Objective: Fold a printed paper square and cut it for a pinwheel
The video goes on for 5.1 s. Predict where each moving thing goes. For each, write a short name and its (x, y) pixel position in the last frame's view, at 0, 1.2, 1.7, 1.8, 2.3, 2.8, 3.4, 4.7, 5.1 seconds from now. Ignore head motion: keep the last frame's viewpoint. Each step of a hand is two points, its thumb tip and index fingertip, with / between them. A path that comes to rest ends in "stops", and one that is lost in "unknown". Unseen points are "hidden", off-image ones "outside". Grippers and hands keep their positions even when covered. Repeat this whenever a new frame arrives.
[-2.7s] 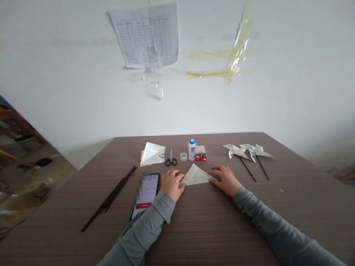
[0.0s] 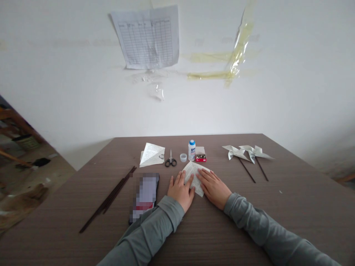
black-handled scissors: (170, 160) (170, 160) (170, 160) (170, 160) (170, 160) (170, 162) (172, 163) (185, 170) (193, 174)
left hand: (190, 187)/(193, 176) (190, 187)/(184, 172) (174, 171)/(172, 162) (173, 171)/(171, 162) (173, 172)/(174, 164) (170, 173)/(174, 167) (169, 170)/(175, 170) (185, 182)/(181, 173) (185, 181)/(181, 173)
right hand: (202, 184)/(193, 177) (205, 184)/(204, 170) (207, 178)/(205, 169) (208, 177)/(206, 169) (211, 179)/(202, 175) (212, 177)/(204, 176) (210, 179)/(201, 177) (199, 181)/(191, 173) (202, 174)/(199, 175)

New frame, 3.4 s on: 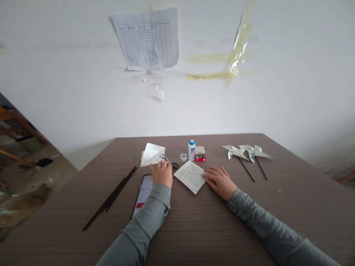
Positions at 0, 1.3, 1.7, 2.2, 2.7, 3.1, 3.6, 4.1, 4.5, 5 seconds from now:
black-handled scissors: (170, 163) (183, 170) (191, 174) (199, 176) (204, 176) (205, 176) (208, 176) (211, 172) stops
left hand: (168, 170)/(173, 170) (183, 181)/(180, 173) (183, 181)/(179, 173) (182, 181)/(178, 173) (182, 181)/(178, 173) (182, 181)/(178, 173) (182, 181)/(178, 173) (182, 181)/(177, 173) (183, 182)/(178, 174) (185, 183)/(180, 174)
right hand: (207, 179)/(199, 177) (197, 180)/(189, 173) (200, 174)/(197, 175) (207, 172)/(205, 177) (209, 173)/(209, 180) (212, 174)/(210, 178) (214, 177)/(211, 177) (215, 174)/(211, 173) stops

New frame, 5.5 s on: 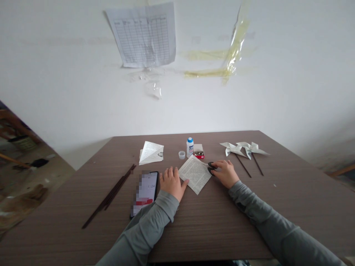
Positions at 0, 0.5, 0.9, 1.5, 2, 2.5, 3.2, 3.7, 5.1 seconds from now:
printed paper square: (195, 174) (197, 165) (197, 161) (196, 163) (195, 164) (190, 159) (179, 153) (173, 155) (176, 153)
black-handled scissors: (209, 166) (213, 160) (215, 158) (215, 158) (215, 160) (213, 162) (205, 171) (204, 180) (198, 181)
left hand: (182, 179)/(176, 169) (183, 178)/(182, 176) (185, 172)/(188, 169) (194, 179)/(190, 177) (198, 180)/(188, 179) (194, 173)/(184, 175) (187, 166)/(179, 169) (185, 166)/(178, 168) (186, 164)/(179, 167)
right hand: (212, 171)/(208, 167) (213, 165)/(212, 162) (212, 163)/(214, 160) (209, 163)/(211, 160) (208, 164)/(213, 163) (209, 167)/(210, 161) (204, 177)/(201, 173) (201, 184)/(198, 180) (195, 189)/(194, 189)

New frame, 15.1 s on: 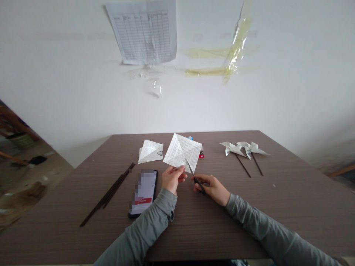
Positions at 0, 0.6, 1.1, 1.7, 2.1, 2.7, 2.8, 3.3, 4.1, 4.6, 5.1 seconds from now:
printed paper square: (183, 152) (182, 153) (182, 153) (184, 154) (184, 153) (184, 154) (184, 154) (184, 154) (182, 154) (192, 162) (194, 163)
black-handled scissors: (194, 177) (194, 177) (194, 176) (194, 176) (194, 175) (194, 176) (194, 176) (196, 177) (200, 182) (214, 159) (212, 162)
left hand: (190, 164)/(182, 168) (190, 164)/(182, 168) (190, 164)/(182, 168) (191, 165)/(184, 169) (191, 165)/(183, 169) (190, 166)/(184, 169) (191, 165)/(184, 169) (189, 165)/(183, 168) (186, 161)/(178, 167) (190, 171)/(186, 171) (192, 172)/(187, 174)
right hand: (189, 185)/(188, 185) (188, 185)/(187, 184) (188, 186)/(188, 185) (189, 184)/(188, 183) (188, 185)/(188, 184) (188, 184)/(188, 184) (188, 184)/(188, 184) (189, 184)/(188, 184) (195, 192)/(193, 184) (211, 163)/(210, 158) (210, 166)/(209, 161)

